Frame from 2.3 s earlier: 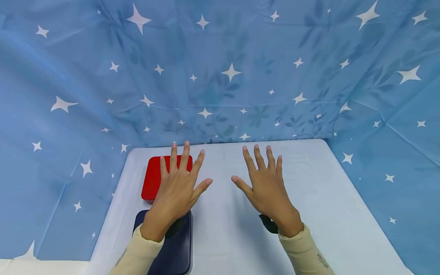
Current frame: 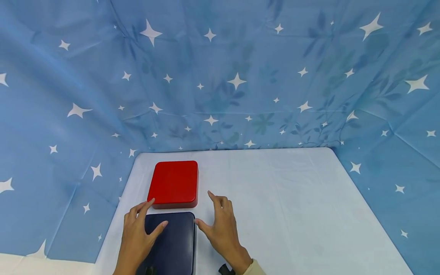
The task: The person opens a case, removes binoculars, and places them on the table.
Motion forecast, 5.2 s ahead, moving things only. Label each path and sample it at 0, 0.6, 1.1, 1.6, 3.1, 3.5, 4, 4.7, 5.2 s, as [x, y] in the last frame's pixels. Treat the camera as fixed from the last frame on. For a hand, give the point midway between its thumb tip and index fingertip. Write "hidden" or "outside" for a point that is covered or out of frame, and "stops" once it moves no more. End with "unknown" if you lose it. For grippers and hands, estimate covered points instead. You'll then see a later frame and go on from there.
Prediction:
dark blue square tin lid: [165, 244] [165, 244] [165, 244] [164, 243] [183, 235] [190, 234] [202, 233] [216, 233] [225, 233]
left hand: [162, 212] [157, 222] [152, 232] [151, 235] [168, 225] [176, 224] [187, 223] [201, 223] [211, 223]
right hand: [204, 207] [196, 218] [192, 227] [191, 231] [209, 222] [216, 222] [227, 221] [241, 222] [250, 222]

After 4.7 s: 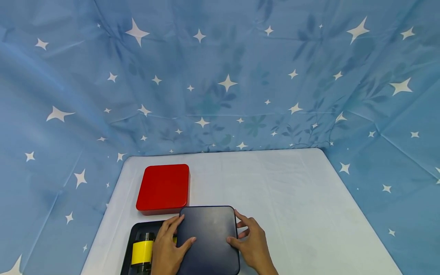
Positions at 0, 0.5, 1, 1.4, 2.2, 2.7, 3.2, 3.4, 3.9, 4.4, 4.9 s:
dark blue square tin lid: [208, 239] [217, 239] [225, 240] [231, 241] [236, 245] stops
left hand: [193, 228] [203, 228] [211, 231] [216, 233] [222, 237] [222, 236] [222, 237] [222, 237] [223, 235] [221, 231] [202, 230]
right hand: [233, 226] [243, 226] [250, 226] [255, 228] [259, 234] [259, 234] [259, 235] [259, 235] [257, 233] [246, 227] [230, 223]

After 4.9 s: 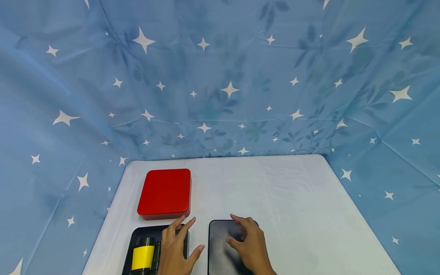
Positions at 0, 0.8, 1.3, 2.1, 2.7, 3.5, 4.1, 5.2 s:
yellow and black binoculars: [157, 259] [157, 259] [157, 259] [157, 259] [159, 259] [160, 258] [160, 258] [162, 250]
left hand: [203, 234] [174, 237] [162, 244] [154, 250] stops
right hand: [231, 229] [202, 230] [186, 238] [170, 249] [166, 255] [169, 253] [169, 255] [173, 243]

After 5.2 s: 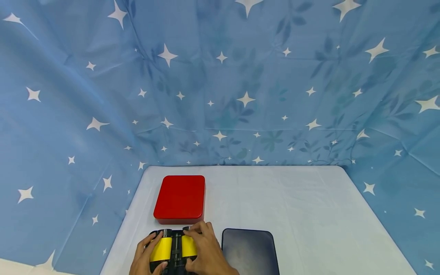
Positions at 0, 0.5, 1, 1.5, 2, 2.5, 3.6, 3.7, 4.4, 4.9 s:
yellow and black binoculars: [176, 253] [186, 250] [198, 248] [212, 248] [230, 249] [240, 250] [259, 254] [260, 254] [271, 257] [278, 259]
left hand: [168, 249] [177, 247] [191, 244] [206, 244] [224, 243] [235, 243] [254, 247] [256, 247] [267, 250] [275, 251]
right hand: [187, 247] [196, 245] [209, 243] [225, 242] [243, 244] [255, 245] [274, 250] [276, 250] [286, 253] [294, 255]

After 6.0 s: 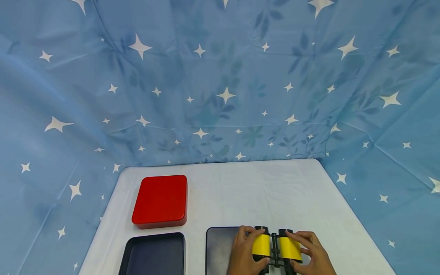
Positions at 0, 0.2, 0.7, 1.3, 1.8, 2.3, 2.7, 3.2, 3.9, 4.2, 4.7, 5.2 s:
yellow and black binoculars: [275, 251] [278, 252] [283, 252] [289, 253] [294, 253] [296, 252] stops
left hand: [272, 245] [275, 246] [279, 246] [283, 247] [286, 248] [288, 248] [290, 248] [289, 249] [277, 243] [267, 237] [250, 229] [234, 222]
right hand: [291, 248] [294, 249] [299, 249] [306, 251] [311, 253] [314, 253] [314, 252] [313, 249] [300, 237] [292, 232] [273, 221] [257, 214]

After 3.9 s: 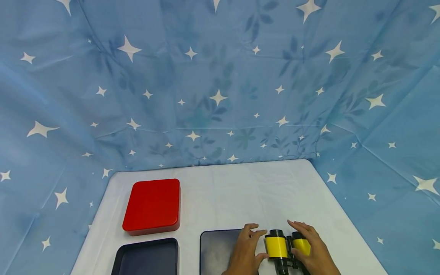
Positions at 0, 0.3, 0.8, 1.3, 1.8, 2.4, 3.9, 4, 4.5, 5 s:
left hand: [271, 245] [260, 239] [244, 232] [228, 225] [214, 220] [192, 212] [159, 207] [157, 206] [149, 205] [146, 206]
right hand: [293, 238] [285, 233] [267, 223] [250, 216] [232, 214] [211, 207] [179, 200] [178, 200] [174, 197] [172, 199]

